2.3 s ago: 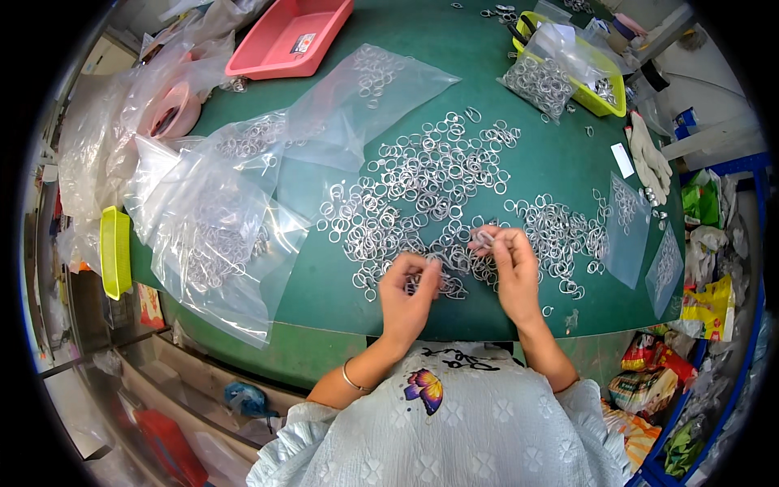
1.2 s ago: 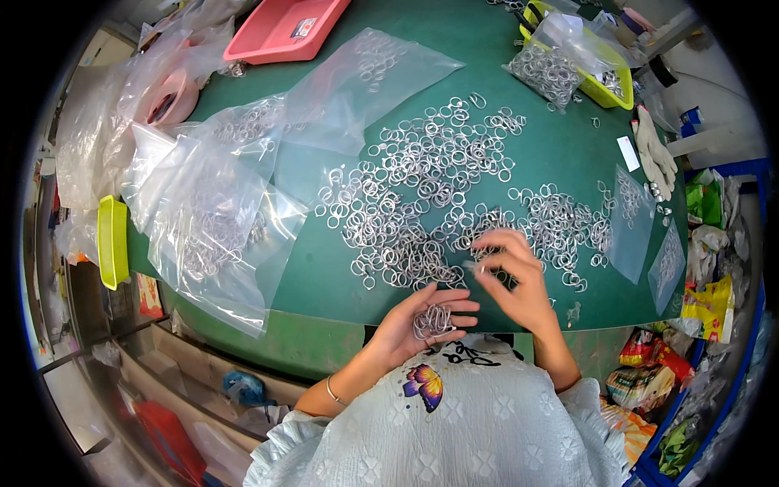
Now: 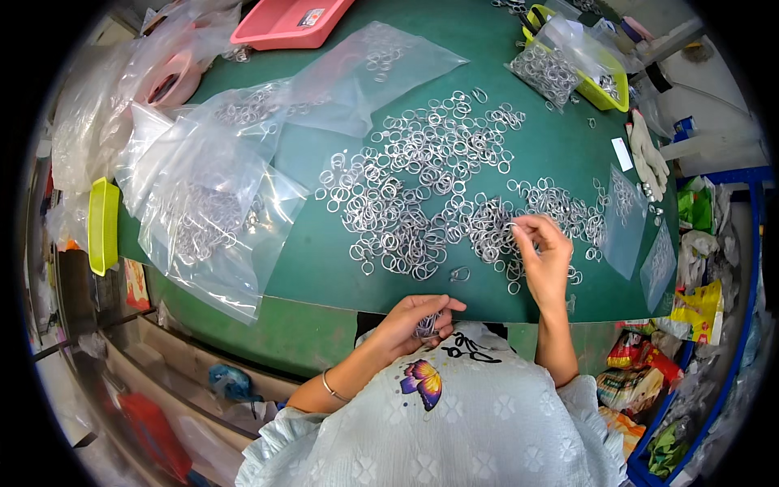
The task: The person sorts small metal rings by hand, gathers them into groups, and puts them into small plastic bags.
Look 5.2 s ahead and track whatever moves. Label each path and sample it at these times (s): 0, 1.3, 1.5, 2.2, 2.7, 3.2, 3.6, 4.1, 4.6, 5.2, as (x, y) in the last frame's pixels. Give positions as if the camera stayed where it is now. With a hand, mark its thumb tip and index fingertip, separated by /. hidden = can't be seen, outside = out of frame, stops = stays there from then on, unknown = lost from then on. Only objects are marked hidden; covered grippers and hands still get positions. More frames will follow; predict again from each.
bunch of silver metal rings: (427, 325) (418, 332) (418, 326) (410, 300) (409, 290) (416, 279) stops
left hand: (443, 294)/(461, 307) (436, 309)/(448, 312) (435, 305)/(445, 301) (420, 268)/(435, 272) (418, 254)/(434, 257) (418, 250)/(432, 251) (421, 257)/(434, 249) (428, 252)/(442, 254) (426, 249)/(437, 236) (428, 250)/(438, 236)
right hand: (514, 237)/(513, 229) (475, 220)/(472, 210) (503, 201)/(504, 193) (448, 200)/(454, 195) (446, 202)/(445, 195) (431, 172)/(434, 161) (461, 193)/(463, 188) (430, 194)/(430, 180) (465, 189)/(468, 185) (472, 197)/(474, 180)

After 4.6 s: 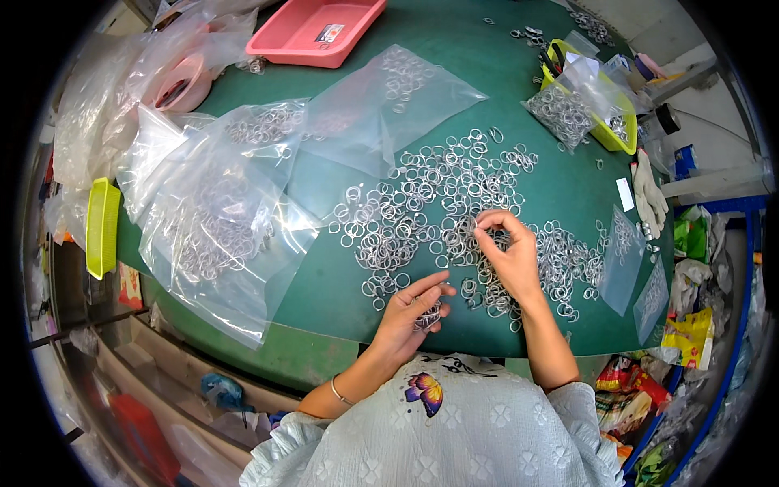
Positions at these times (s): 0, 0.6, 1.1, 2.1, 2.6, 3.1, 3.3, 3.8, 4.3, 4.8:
bunch of silver metal rings: (427, 317) (429, 318) (430, 314) (444, 310) (441, 307) (450, 311) (456, 313) (488, 324) (483, 325) (484, 342)
left hand: (436, 290)/(446, 275) (438, 291)/(448, 275) (435, 288)/(445, 278) (439, 284)/(448, 295) (437, 281)/(450, 288) (448, 285)/(459, 290) (456, 287)/(467, 292) (487, 291)/(506, 303) (486, 294)/(502, 303) (491, 324)/(494, 332)
right hand: (477, 232)/(480, 228) (481, 237)/(485, 221) (464, 212)/(471, 211) (509, 215)/(505, 205) (551, 224)/(540, 216) (557, 246)/(553, 240) (562, 254)/(565, 249) (537, 287)/(540, 276) (525, 312)/(527, 299) (545, 263)/(555, 248)

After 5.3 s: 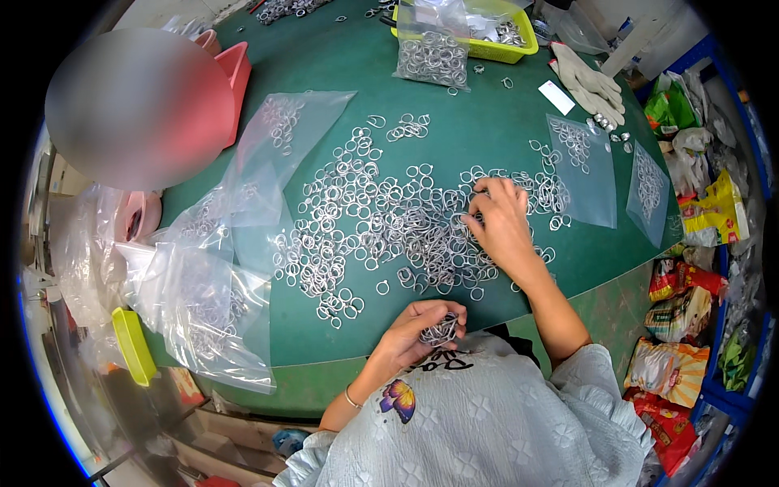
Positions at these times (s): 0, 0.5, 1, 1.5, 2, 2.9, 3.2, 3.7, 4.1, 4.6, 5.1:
bunch of silver metal rings: (439, 329) (427, 309) (423, 315) (421, 314) (419, 306) (410, 328) (416, 309) (414, 317) (416, 313) (417, 310) (420, 307)
left hand: (441, 306)/(460, 311) (414, 284)/(437, 276) (413, 290)/(434, 287) (411, 291)/(430, 286) (396, 287)/(424, 273) (394, 300)/(414, 311) (402, 282)/(426, 273) (404, 291)/(425, 287) (404, 290)/(428, 283) (398, 288)/(419, 277) (401, 284)/(425, 270)
right hand: (466, 222)/(477, 212) (447, 244)/(447, 228) (473, 210)/(474, 193) (460, 199)/(464, 192) (430, 231)/(427, 220) (461, 215)/(457, 206) (444, 261)/(440, 248) (455, 213)/(456, 208) (461, 208)/(458, 202) (456, 236)/(449, 232) (451, 272)/(442, 266)

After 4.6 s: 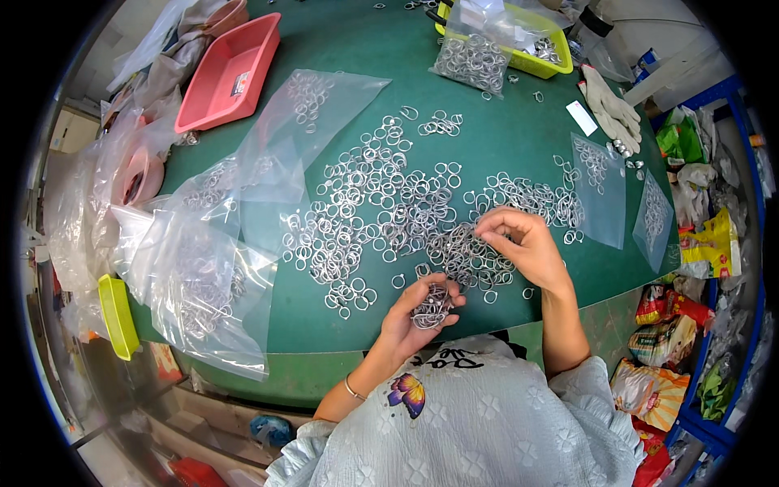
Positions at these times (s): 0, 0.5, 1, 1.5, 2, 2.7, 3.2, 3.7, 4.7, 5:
bunch of silver metal rings: (432, 307) (435, 304) (434, 308) (430, 311) (430, 311) (431, 306) (430, 312) (439, 322) (435, 311) (438, 317)
left hand: (416, 283)/(438, 274) (419, 278)/(444, 268) (424, 283)/(443, 283) (421, 284)/(440, 285) (422, 284)/(441, 284) (418, 282)/(438, 275) (419, 287)/(441, 280) (435, 302)/(452, 295) (425, 284)/(450, 279) (434, 293)/(448, 286)
right hand: (481, 237)/(475, 233) (476, 272)/(467, 265) (476, 251)/(475, 240) (475, 241)/(474, 233) (473, 245)/(475, 241) (470, 251)/(470, 239) (471, 252)/(471, 245) (439, 249)/(438, 233) (466, 252)/(462, 244) (450, 219)/(458, 207)

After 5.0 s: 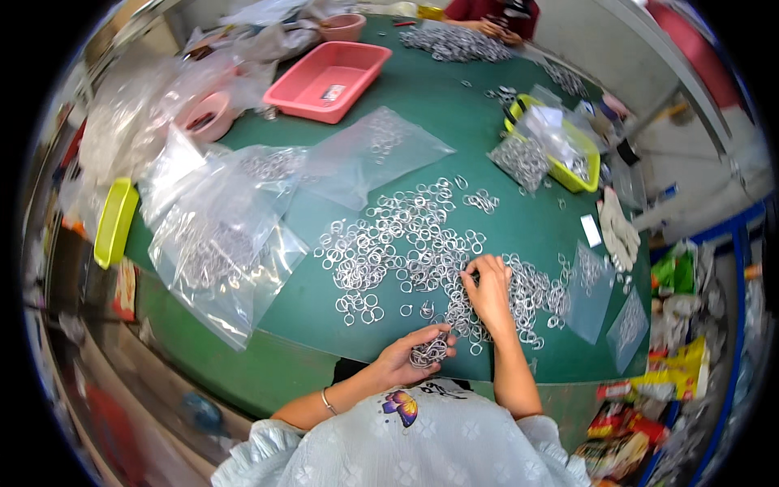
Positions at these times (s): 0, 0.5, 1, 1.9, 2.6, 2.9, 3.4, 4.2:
bunch of silver metal rings: (428, 351) (429, 361) (414, 377) (416, 368) (434, 355) (433, 351) stops
left hand: (433, 329)/(445, 327) (432, 341)/(445, 335) (415, 357)/(425, 347) (415, 349)/(427, 343) (437, 335)/(452, 331) (435, 333)/(450, 328) (435, 325)/(452, 319) (426, 329)/(443, 325)
right hand: (461, 277)/(471, 269) (471, 270)/(476, 266) (491, 276)/(490, 270) (501, 273)/(498, 273) (510, 289)/(506, 269) (501, 294)/(500, 269) (476, 324)/(468, 300) (480, 289)/(483, 284)

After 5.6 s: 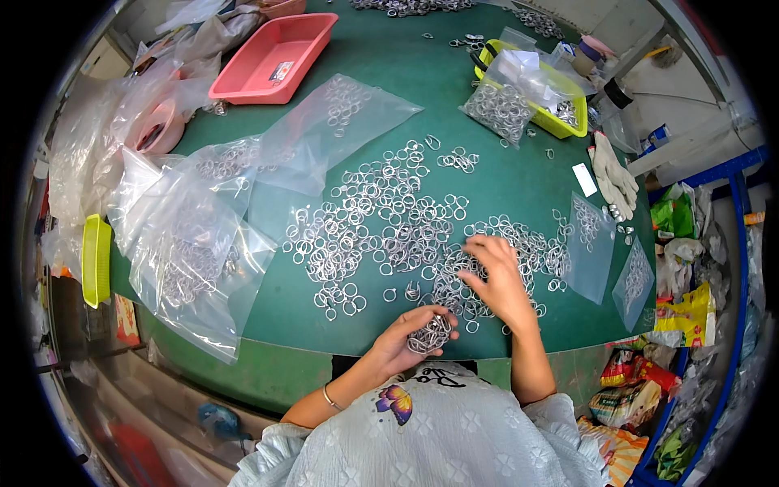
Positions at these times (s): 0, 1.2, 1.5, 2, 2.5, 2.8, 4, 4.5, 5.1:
right hand: (466, 267)/(472, 253) (476, 260)/(475, 257) (481, 259)/(478, 255) (465, 283)/(468, 273) (471, 256)/(474, 248) (484, 245)/(486, 241) (517, 217)/(508, 211) (463, 243)/(465, 240) (490, 230)/(476, 224)

